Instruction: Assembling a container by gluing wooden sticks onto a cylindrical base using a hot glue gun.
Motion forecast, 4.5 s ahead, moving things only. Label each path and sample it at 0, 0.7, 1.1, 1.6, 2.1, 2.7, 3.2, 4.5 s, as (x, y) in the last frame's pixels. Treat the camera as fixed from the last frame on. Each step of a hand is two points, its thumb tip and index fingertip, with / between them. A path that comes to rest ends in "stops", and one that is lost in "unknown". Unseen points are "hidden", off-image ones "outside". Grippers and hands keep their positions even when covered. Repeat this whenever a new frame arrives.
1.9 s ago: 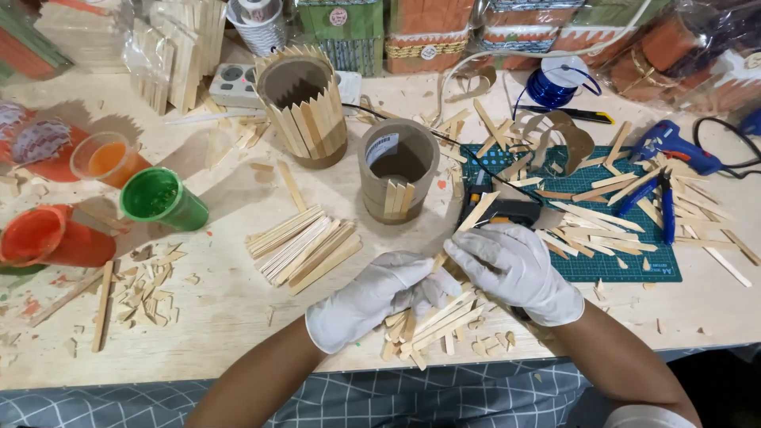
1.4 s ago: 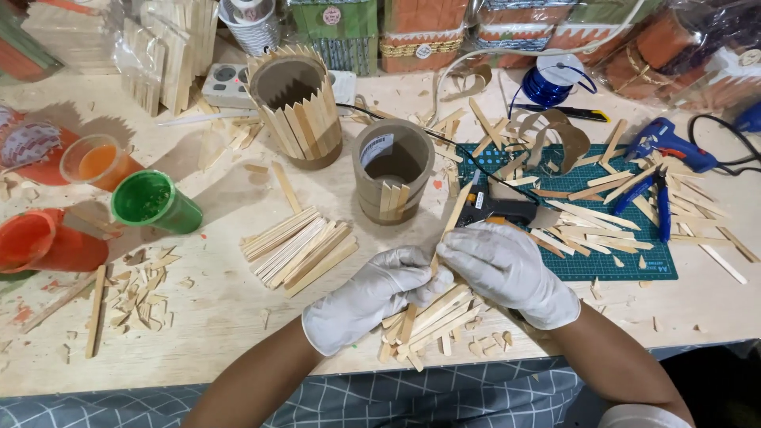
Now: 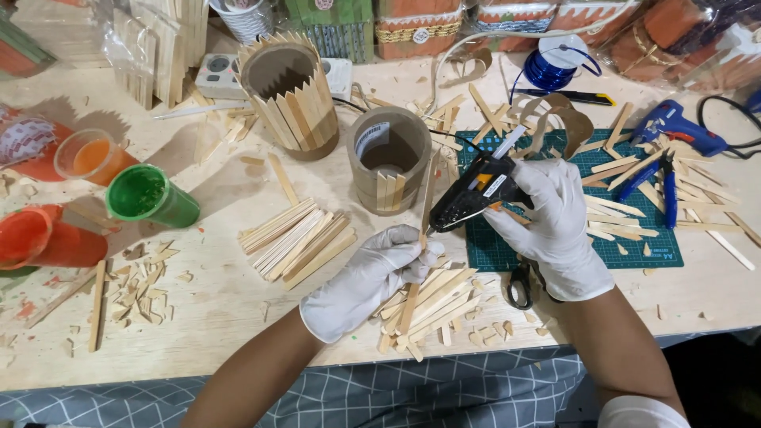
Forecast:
black hot glue gun: (480, 189) (477, 194) (485, 185) (510, 164) (529, 143) (467, 187) (448, 218) (448, 218)
pale pointed wooden stick: (428, 202) (427, 206) (432, 204) (438, 207) (437, 208) (418, 193) (453, 219) (408, 191)
left hand: (420, 244)/(424, 245) (420, 245)/(423, 246) (422, 245)/(425, 244) (423, 249)/(425, 246) (424, 253)/(430, 251) (404, 239)/(409, 237) (418, 259)/(425, 253) (410, 215)/(342, 155)
right hand: (485, 208)/(503, 164) (490, 205)/(502, 175) (498, 194)/(511, 164) (518, 175)/(548, 145) (535, 151)/(578, 133) (478, 202)/(484, 171) (502, 190)/(487, 165) (432, 174)/(429, 181)

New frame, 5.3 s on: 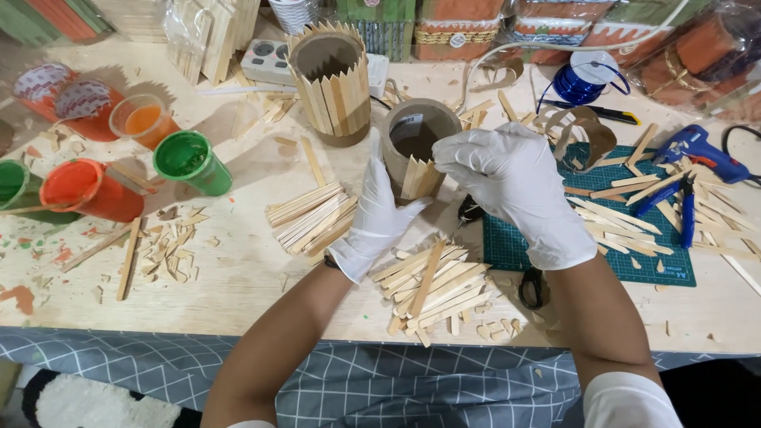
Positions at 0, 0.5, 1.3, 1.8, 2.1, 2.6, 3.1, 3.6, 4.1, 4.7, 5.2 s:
black hot glue gun: (471, 209) (471, 209) (471, 209) (471, 209) (471, 209) (471, 209) (471, 209) (471, 209) (471, 209) (495, 192) (539, 156)
pale pointed wooden stick: (432, 181) (431, 181) (433, 179) (433, 179) (429, 179) (424, 183) (413, 176) stops
tan pointed wooden stick: (426, 278) (426, 278) (426, 278) (426, 278) (426, 278) (426, 278) (426, 278) (426, 278) (482, 198) (465, 177) (453, 174)
left hand: (434, 199)/(377, 141) (442, 193)/(376, 138) (436, 193)/(375, 144) (434, 196)/(375, 148) (439, 191)/(376, 136) (437, 202)/(381, 155) (440, 196)/(374, 117) (412, 196)/(372, 140) (444, 222)/(443, 240) (433, 211)/(433, 229) (433, 216)/(430, 231)
right hand: (451, 164)/(441, 161) (445, 161)/(436, 156) (448, 157)/(439, 156) (448, 156)/(440, 155) (440, 170)/(438, 158) (425, 177)/(436, 164) (438, 258)/(437, 261) (455, 254)/(442, 250) (494, 204)/(481, 192) (494, 233)/(511, 186) (521, 189)/(558, 146)

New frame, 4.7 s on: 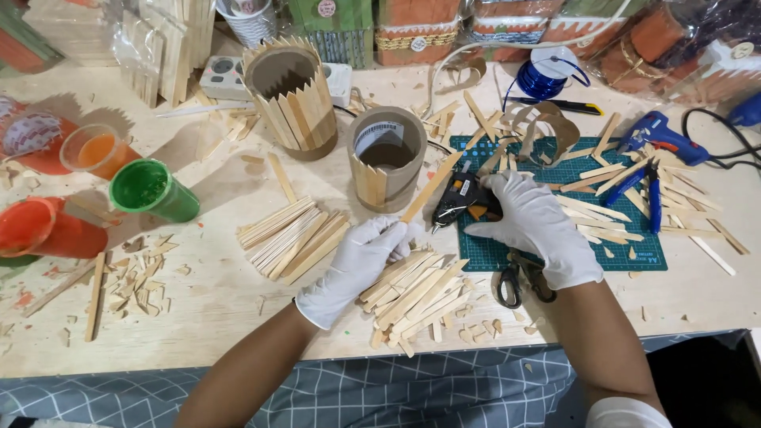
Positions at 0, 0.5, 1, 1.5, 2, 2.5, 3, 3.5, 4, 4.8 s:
black hot glue gun: (466, 196) (502, 161) (459, 184) (461, 181) (476, 167) (495, 152) (516, 131) (466, 192) (420, 217) (420, 217)
tan pointed wooden stick: (430, 188) (419, 185) (423, 188) (423, 186) (420, 192) (425, 189) (430, 187) (435, 192) (457, 215) (441, 205)
left hand: (407, 220)/(408, 238) (407, 225)/(406, 240) (414, 230)/(413, 236) (408, 229)/(412, 233) (411, 229)/(413, 237) (411, 232)/(415, 241) (406, 227)/(409, 241) (402, 227)/(416, 236) (417, 240)/(424, 253) (375, 218)/(386, 211)
right hand: (471, 234)/(485, 186) (492, 191)/(523, 146) (466, 199)/(487, 171) (476, 191)/(490, 169) (491, 176)/(512, 157) (512, 161)/(525, 149) (511, 151)/(552, 127) (478, 207)/(480, 175) (510, 181)/(505, 163) (477, 172)/(468, 171)

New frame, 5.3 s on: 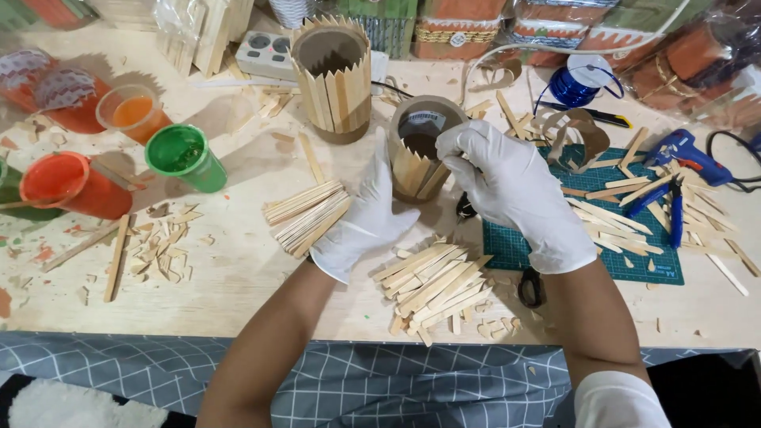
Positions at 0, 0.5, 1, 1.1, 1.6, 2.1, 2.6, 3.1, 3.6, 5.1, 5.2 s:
black hot glue gun: (466, 207) (466, 207) (466, 207) (466, 207) (466, 207) (466, 207) (466, 207) (466, 207) (466, 207) (499, 187) (501, 187)
left hand: (425, 201)/(387, 138) (425, 201)/(383, 128) (425, 197)/(384, 127) (426, 197)/(386, 125) (429, 196)/(387, 126) (428, 196)/(386, 127) (431, 194)/(387, 128) (432, 189)/(388, 126) (398, 170)/(360, 122) (437, 218)/(439, 226) (438, 223)/(437, 228)
right hand: (451, 161)/(446, 157) (444, 157)/(440, 160) (444, 154)/(438, 157) (443, 154)/(437, 156) (438, 154)/(436, 153) (441, 153)/(440, 154) (444, 166)/(439, 140) (432, 171)/(435, 151) (468, 285)/(454, 255) (498, 217)/(510, 176) (501, 213)/(513, 177)

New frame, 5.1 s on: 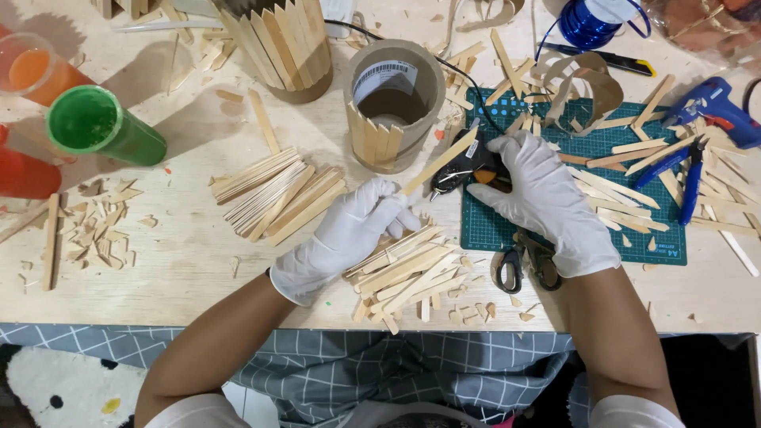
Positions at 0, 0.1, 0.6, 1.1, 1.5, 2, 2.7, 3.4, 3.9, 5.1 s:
black hot glue gun: (471, 165) (473, 165) (502, 140) (469, 160) (468, 158) (473, 155) (525, 124) (519, 121) (444, 185) (444, 185)
light pointed wooden stick: (438, 164) (441, 163) (437, 156) (439, 158) (437, 158) (437, 157) (439, 159) (448, 167) (463, 198) (402, 153)
left hand: (403, 198)/(405, 206) (403, 203)/(403, 208) (409, 204)/(418, 212) (410, 205)/(420, 216) (412, 205)/(420, 215) (410, 205)/(420, 215) (414, 209)/(416, 217) (412, 209)/(422, 219) (412, 224)/(425, 236) (391, 169)/(324, 93)
right hand: (478, 191)/(494, 143) (482, 186)/(497, 143) (502, 163)/(555, 127) (479, 180)/(519, 151) (485, 174)/(520, 150) (489, 174)/(527, 150) (536, 142)/(581, 122) (520, 153)/(540, 114) (516, 186)/(507, 162) (431, 121)/(418, 122)

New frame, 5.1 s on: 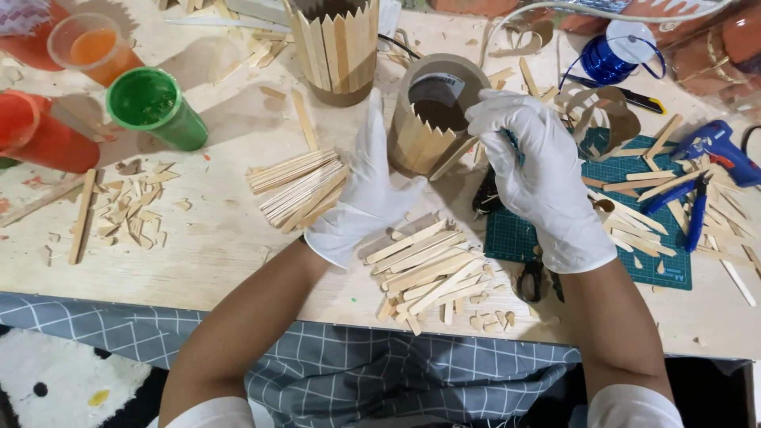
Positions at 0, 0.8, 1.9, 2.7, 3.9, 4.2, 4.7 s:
cardboard tube partly covered with sticks: (436, 117) (439, 115) (439, 115) (439, 114) (438, 112) (441, 121) (451, 129)
light pointed wooden stick: (455, 156) (451, 152) (449, 153) (450, 151) (452, 145) (438, 153) (442, 161)
left hand: (423, 176)/(373, 99) (435, 175)/(391, 99) (439, 172)/(388, 95) (439, 169)/(391, 103) (445, 167)/(385, 87) (451, 182)/(404, 94) (400, 161)/(378, 91)
right hand: (489, 129)/(474, 129) (485, 119)/(473, 134) (477, 123)/(465, 135) (476, 124)/(467, 130) (491, 169)/(510, 130) (446, 239)/(442, 221) (445, 231)/(444, 226)

